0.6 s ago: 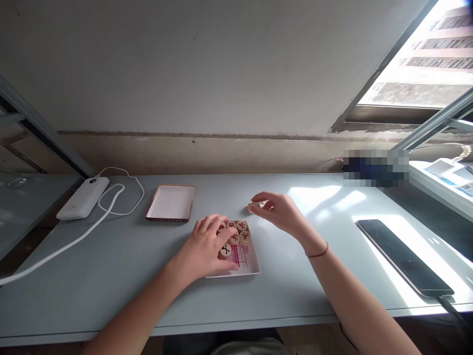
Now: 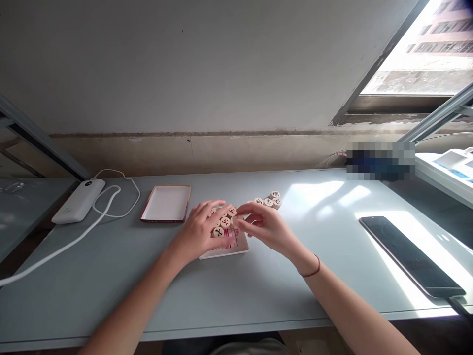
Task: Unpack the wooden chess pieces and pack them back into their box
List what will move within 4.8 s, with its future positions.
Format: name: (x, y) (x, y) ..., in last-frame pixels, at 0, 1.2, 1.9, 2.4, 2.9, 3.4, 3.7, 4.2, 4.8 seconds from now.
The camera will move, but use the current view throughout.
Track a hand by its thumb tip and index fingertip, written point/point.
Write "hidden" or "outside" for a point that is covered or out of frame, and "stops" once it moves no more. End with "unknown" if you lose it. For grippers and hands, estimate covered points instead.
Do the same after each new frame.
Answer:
stack of round wooden chess pieces: (240, 219) (228, 233) stops
stack of round wooden chess pieces: (275, 195) (275, 195) (276, 194) (240, 227) (256, 211) (247, 225) (240, 235) (236, 231) (236, 231)
stack of round wooden chess pieces: (250, 206) (250, 206) (250, 206) (250, 206) (250, 206) (250, 206) (250, 206) (248, 207) (231, 217)
left hand: (233, 237)/(234, 208) (215, 240)/(219, 212) (222, 238)/(223, 215) (236, 237)/(244, 221) (232, 231)/(239, 231) (239, 237)/(237, 238) (234, 246)/(228, 230) (216, 241)/(221, 213) (228, 236)/(231, 212)
right hand: (236, 222)/(235, 216) (234, 234)/(235, 241) (270, 194)/(274, 196) (232, 234)/(239, 231) (249, 216)/(257, 214) (247, 232)/(244, 226) (242, 241)/(242, 238) (241, 224)/(237, 216) (231, 223)/(229, 213)

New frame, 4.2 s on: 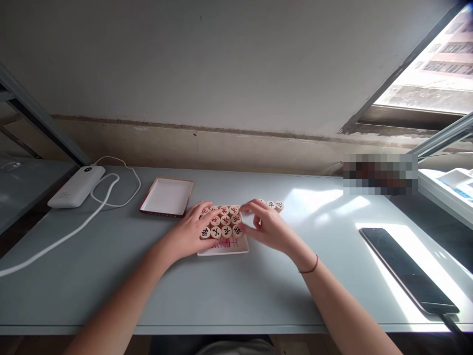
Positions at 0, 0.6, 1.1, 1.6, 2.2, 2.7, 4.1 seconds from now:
stack of round wooden chess pieces: (250, 207) (233, 216) (206, 242) stops
stack of round wooden chess pieces: (261, 205) (261, 205) (261, 205) (261, 205) (261, 205) (258, 205) (219, 245)
left hand: (216, 239)/(222, 211) (230, 234)/(234, 211) (214, 245)/(215, 243) (208, 253)/(208, 252) (199, 237)/(209, 238) (210, 219)/(219, 219) (214, 255)/(217, 239)
right hand: (242, 224)/(239, 215) (233, 222)/(232, 212) (232, 227)/(228, 221) (224, 247)/(213, 243) (217, 247)/(210, 243) (255, 211)/(250, 204) (219, 251)/(220, 246)

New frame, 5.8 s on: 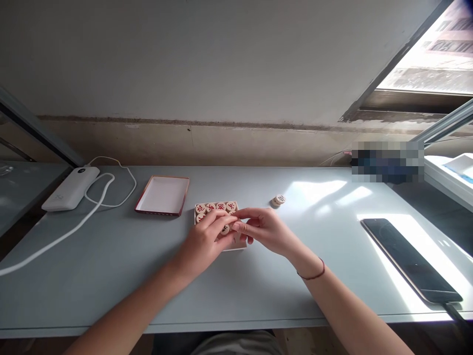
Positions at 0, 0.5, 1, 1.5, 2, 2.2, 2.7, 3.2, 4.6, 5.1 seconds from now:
white chess box base: (220, 227) (219, 226) (219, 227) (219, 227) (220, 227) (219, 227) (219, 227) (220, 227) (217, 212) (217, 212)
stack of round wooden chess pieces: (238, 227) (240, 220) (228, 241) (224, 233) stops
stack of round wooden chess pieces: (278, 201) (278, 201) (278, 201) (278, 201) (272, 204) (251, 232) (246, 236) (237, 241) (233, 223) (233, 223)
left hand: (233, 231)/(238, 224) (231, 248)/(235, 241) (221, 249)/(221, 238) (219, 250)/(230, 233) (230, 250)/(234, 240) (232, 251)/(232, 232) (231, 248)/(235, 238) (227, 250)/(229, 232) (216, 233)/(211, 211) (185, 199)/(181, 189)
right hand: (233, 225)/(229, 222) (240, 221)/(232, 217) (231, 248)/(229, 243) (242, 225)/(239, 225) (267, 207)/(262, 205) (249, 238)/(241, 231) (245, 244)/(239, 238) (242, 246)/(239, 248) unknown

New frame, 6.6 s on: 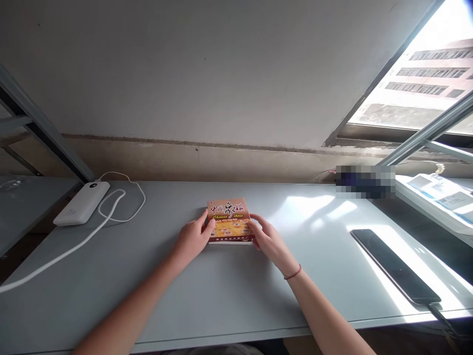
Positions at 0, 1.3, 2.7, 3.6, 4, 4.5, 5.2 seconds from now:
white chess box base: (230, 239) hidden hidden hidden hidden (227, 228) (227, 213)
printed chess box lid: (229, 220) (222, 213) (223, 214) (223, 214) (223, 214) (223, 209) (187, 205)
left hand: (212, 220)/(208, 210) (205, 218)/(206, 208) (198, 203)/(197, 208) (198, 203)/(198, 209) (198, 201)/(197, 208) (222, 215)/(219, 206) (178, 211)/(158, 200)
right hand: (251, 220)/(244, 218) (239, 215)/(236, 205) (247, 202)/(251, 211) (247, 205)/(251, 213) (247, 204)/(246, 207) (245, 198)/(238, 203) (248, 205)/(241, 202)

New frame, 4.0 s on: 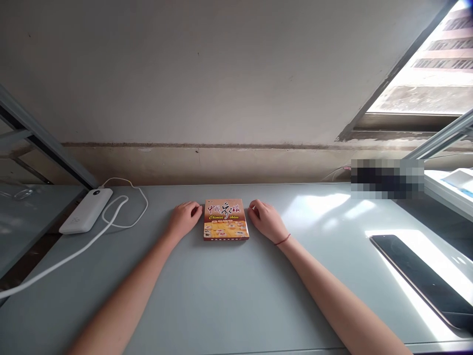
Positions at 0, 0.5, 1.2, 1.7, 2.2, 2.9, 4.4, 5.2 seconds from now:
white chess box base: hidden (229, 235) (229, 219) (222, 221) (220, 225) stops
printed chess box lid: (225, 219) (225, 214) (188, 211) (180, 220) (172, 226) stops
round wooden chess piece with red character: hidden hidden (215, 204) (215, 204) (212, 206) (207, 210) (231, 211) (251, 200)
left hand: (199, 207)/(198, 213) (223, 223)/(220, 212) (177, 219)/(158, 207) (197, 225)/(203, 224) (203, 206)/(201, 207) (206, 211)/(202, 218) (226, 214)/(227, 216) (202, 210)/(202, 214)
right hand: (251, 208)/(249, 212) (247, 204)/(240, 208) (251, 210)/(245, 206) (245, 217)/(236, 209) (241, 219)/(232, 210) (240, 222)/(233, 213) (236, 216)/(229, 206) (252, 208)/(248, 203)

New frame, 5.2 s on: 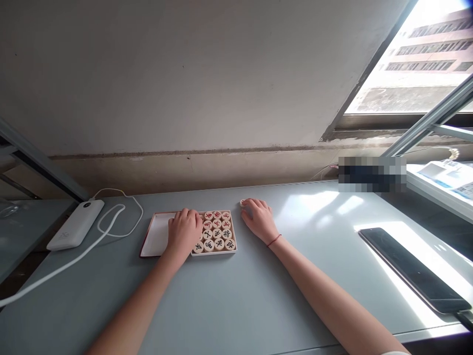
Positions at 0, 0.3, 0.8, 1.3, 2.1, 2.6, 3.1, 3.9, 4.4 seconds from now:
round wooden chess piece with red character: hidden hidden (218, 214) (243, 201) stops
round wooden chess piece with red character: hidden hidden hidden hidden hidden hidden (210, 215) (253, 201) (253, 202)
round wooden chess piece with red character: hidden hidden hidden hidden hidden hidden hidden (221, 209) (256, 197)
left hand: (196, 216)/(197, 220) (198, 217)/(200, 220) (219, 221)/(219, 220) (205, 225)/(211, 219) (206, 222)/(212, 219) (207, 215)/(204, 225) (210, 215)/(207, 219) (224, 213)/(224, 204) (220, 219)/(222, 207)
right hand: (245, 211)/(241, 206) (247, 210)/(242, 205) (223, 230)/(215, 219) (249, 206)/(245, 201) (250, 210)/(241, 200) (239, 214)/(233, 208) (230, 219)/(223, 211) (251, 200)/(250, 202) (254, 200)/(252, 194)

